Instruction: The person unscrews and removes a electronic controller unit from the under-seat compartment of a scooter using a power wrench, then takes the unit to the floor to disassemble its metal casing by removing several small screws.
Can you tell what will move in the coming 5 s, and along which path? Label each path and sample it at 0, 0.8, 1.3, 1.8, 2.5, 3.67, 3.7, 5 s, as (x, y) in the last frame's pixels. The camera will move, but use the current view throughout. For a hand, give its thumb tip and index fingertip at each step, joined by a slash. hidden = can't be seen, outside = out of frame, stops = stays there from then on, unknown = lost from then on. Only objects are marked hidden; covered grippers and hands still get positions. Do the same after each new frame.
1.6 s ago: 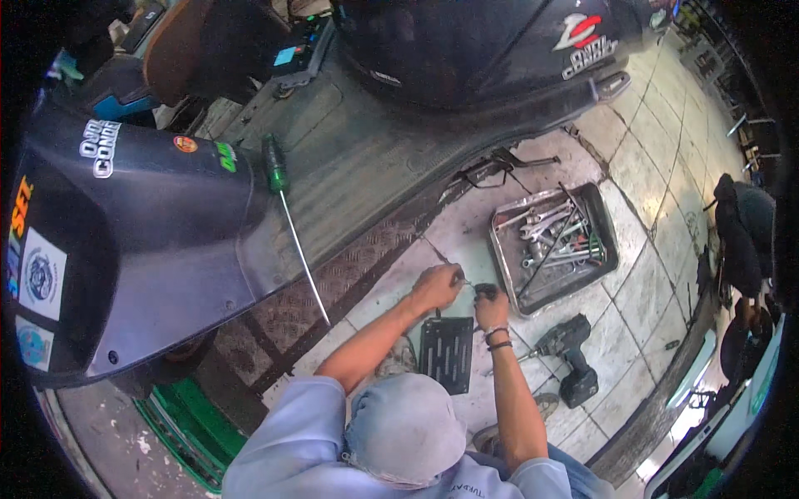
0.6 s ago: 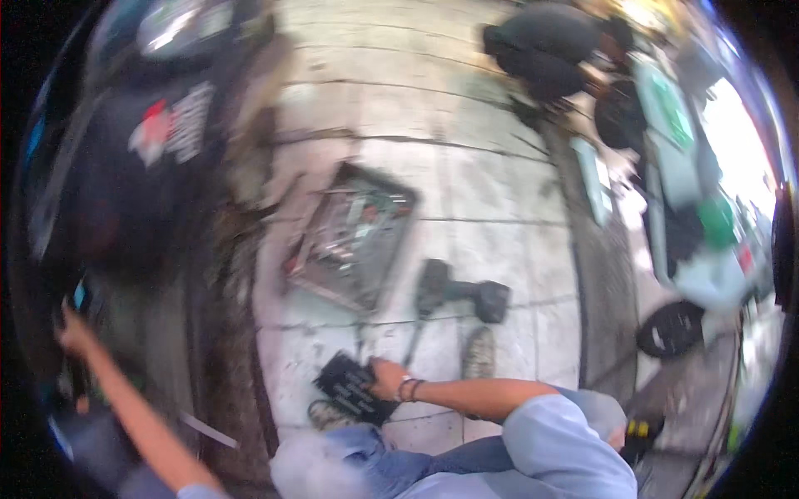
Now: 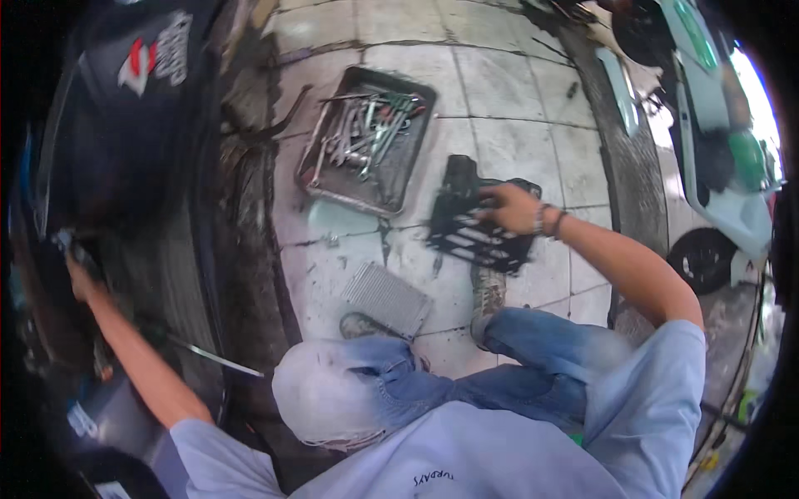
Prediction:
black slotted metal mounting plate: (481, 232) (498, 252) (443, 215) (396, 225) (387, 239) (316, 215) (316, 216) (317, 313)
controller unit with colored terminals: (69, 247) (288, 274) (357, 254) (375, 241) (391, 217) (338, 224) (339, 226) (310, 330)
left hand: (63, 249)/(72, 267) (318, 304)/(250, 268) (345, 271)/(337, 255) (379, 256)/(357, 227) (359, 233)/(334, 214) (349, 243)/(338, 214) (350, 244)/(339, 214) (309, 336)/(298, 318)
right hand: (470, 214)/(466, 194) (489, 244)/(492, 230) (447, 162)/(430, 174) (398, 169)/(371, 184) (403, 208)/(386, 210) (378, 261)/(348, 188) (378, 264)/(347, 191) (334, 234)/(329, 223)

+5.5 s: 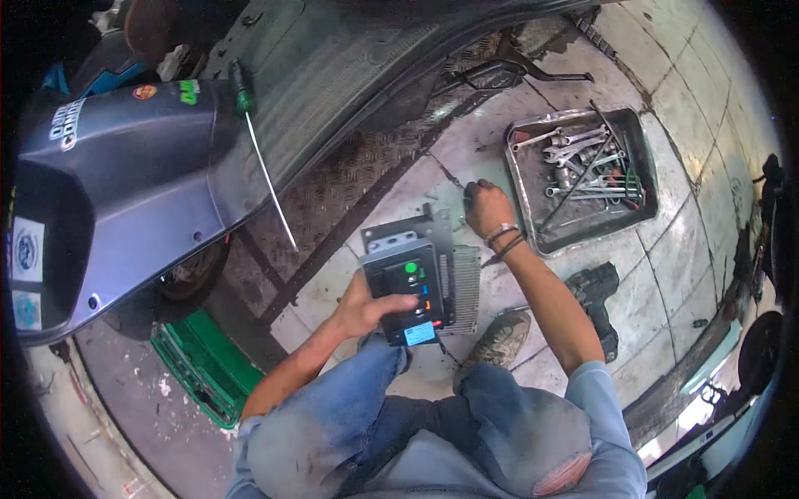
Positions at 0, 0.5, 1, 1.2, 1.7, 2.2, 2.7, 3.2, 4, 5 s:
black slotted metal mounting plate: (415, 268) (475, 240) (498, 248) (506, 262) (495, 274) (491, 292) (470, 281) (430, 284) (413, 307) (470, 327)
controller unit with colored terminals: (404, 287) (441, 242) (495, 267) (493, 285) (487, 295) (469, 301) (448, 285) (411, 278) (390, 301) (442, 327)
small silver bolt: hidden (564, 206) (529, 265) (520, 265) (499, 260) (467, 245) hidden hidden (435, 243) (490, 293)
small silver nut: hidden hidden hidden hidden hidden hidden hidden hidden (466, 249) (513, 298)
left hand: (412, 298)/(411, 261) (437, 234)/(453, 223) (508, 280)/(517, 248) (509, 301)/(508, 274) (503, 313)/(494, 289) (471, 301)/(486, 270) (446, 231)/(458, 242) (394, 213)/(416, 221) (397, 231)/(424, 274) (475, 283)/(486, 278)
right hand: (472, 199)/(473, 191) (564, 212)/(564, 199) (545, 283)/(554, 263) (536, 277)/(542, 262) (514, 271)/(523, 257) (498, 301)/(510, 259) (469, 285)/(489, 253) (482, 235)/(491, 223) (478, 251)/(479, 234) (527, 299)/(514, 297)

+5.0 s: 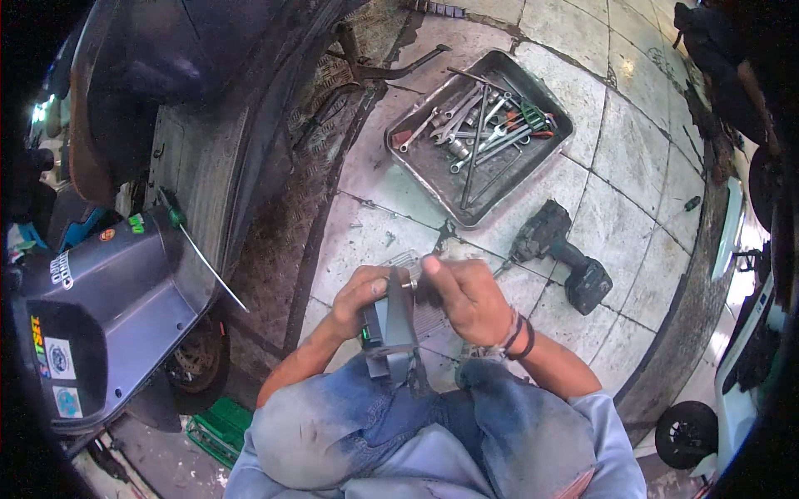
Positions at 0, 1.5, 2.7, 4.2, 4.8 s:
black slotted metal mounting plate: (402, 322) (382, 325) (364, 311) (370, 331) (372, 333)
controller unit with colored terminals: (376, 331) (366, 347) (352, 317) (349, 336) (351, 339)
cordless impact wrench: (558, 249) (558, 249) (573, 265) (559, 279) (557, 282)
left hand: (380, 282)/(405, 273) (359, 281)/(398, 276) (312, 249)/(353, 268) (334, 266)/(373, 302) (316, 285)/(377, 299)
right hand: (425, 275)/(421, 279) (412, 297)/(402, 262) (567, 273)/(562, 256) (563, 305)/(546, 265) (555, 307)/(550, 275)

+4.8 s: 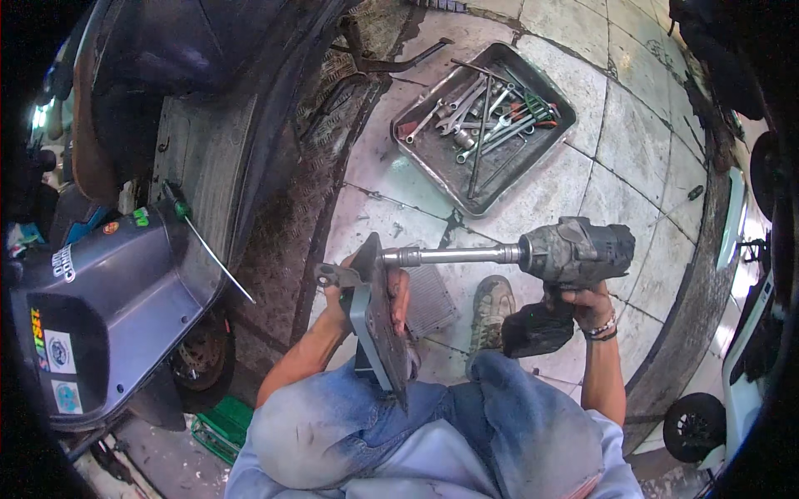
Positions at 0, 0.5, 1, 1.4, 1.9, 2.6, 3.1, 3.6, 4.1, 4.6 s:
black slotted metal mounting plate: (385, 322) (393, 322) (396, 323) (394, 327) (398, 315) (350, 259) (389, 270) (401, 271) (404, 274) (402, 279)
controller unit with colored terminals: (363, 328) (377, 332) (380, 336) (377, 339) (376, 318) hidden hidden hidden hidden hidden
cordless impact wrench: (568, 269) (574, 280) (576, 281) (573, 282) (585, 288) (558, 272) (552, 308) (539, 305) stops
left hand: (327, 272)/(389, 288) (338, 264)/(400, 286) (343, 262)/(408, 284) (356, 275)/(398, 296) (388, 266)/(411, 286) (348, 223)/(375, 236) (391, 254)/(397, 257) (403, 271)/(402, 263) (408, 283)/(407, 265) (411, 282)/(408, 265)
right hand: (567, 294)/(561, 263) (560, 308)/(559, 274) (564, 311)/(560, 275) (562, 308)/(557, 277) (626, 278)/(594, 252) (527, 298)/(525, 266) (526, 324)/(535, 288) (516, 321)/(526, 286) (517, 318)/(526, 288) (514, 322)/(517, 288)

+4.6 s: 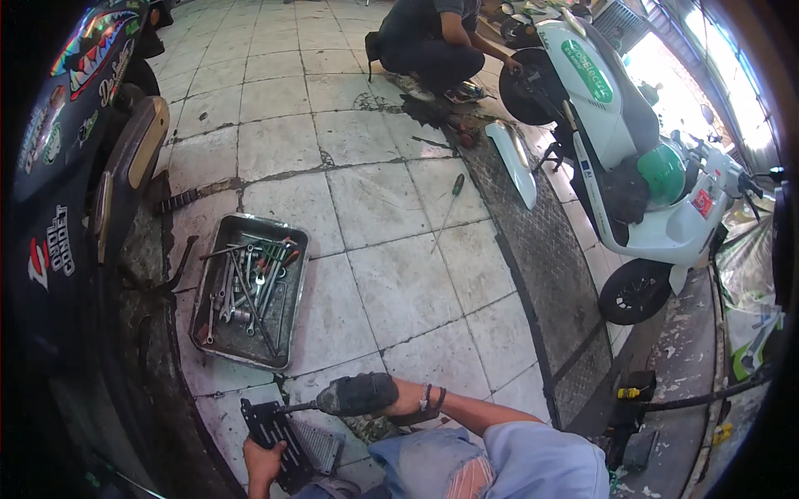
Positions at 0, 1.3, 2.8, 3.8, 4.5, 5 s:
black slotted metal mounting plate: (277, 443) (282, 443) (273, 434) (282, 437) (289, 424) (289, 423)
cordless impact wrench: (360, 397) (371, 392) (403, 360) stops
left hand: (284, 441)/(272, 431) (281, 441)/(266, 425) (278, 444)/(270, 434) (268, 430)/(274, 423) (310, 440)/(280, 414) (313, 439)/(290, 418)
right hand: (370, 415)/(350, 393) (385, 392)/(361, 373) (411, 376)/(422, 358) (408, 375)/(419, 368) (415, 374)/(415, 370) (406, 374)/(413, 367)

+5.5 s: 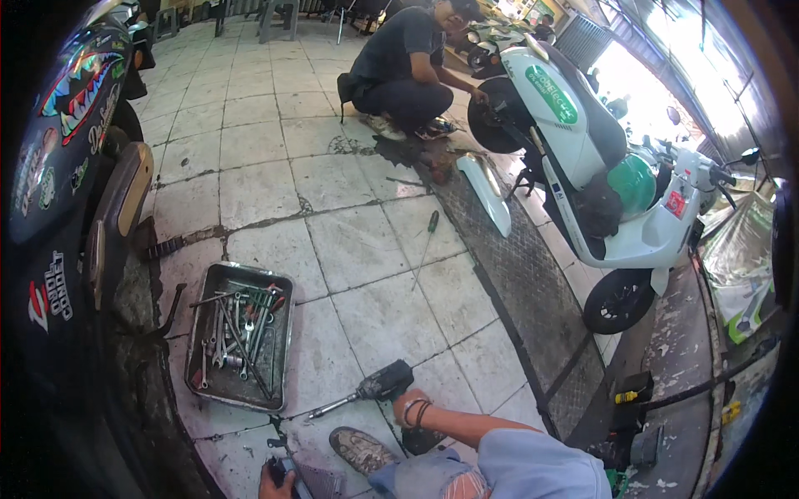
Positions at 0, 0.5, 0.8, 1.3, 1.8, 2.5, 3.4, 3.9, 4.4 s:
black slotted metal mounting plate: (291, 469) (305, 465) (304, 468) (297, 422) (290, 432) (316, 473) (309, 463) stops
controller unit with colored terminals: (286, 478) (295, 477) (294, 480) (286, 432) (298, 442) (313, 481) (313, 469) stops
small silver bolt: hidden hidden hidden hidden hidden (225, 460) (234, 465) (238, 444) (249, 439)
left hand: (296, 474)/(280, 460) (303, 484)/(291, 478) (304, 481)/(291, 475) (274, 451)/(269, 433) (276, 457)/(279, 443) (226, 458)/(211, 448) (234, 460)/(230, 458) (236, 447)/(236, 445) (245, 442)/(246, 439)
right hand: (389, 416)/(400, 409) (309, 490)/(324, 477) (313, 488)/(325, 482) (323, 429)/(301, 422) (322, 422)/(294, 413) (319, 480)/(312, 460) (250, 440)/(249, 435) (240, 436)/(238, 431) (251, 432)/(250, 427)

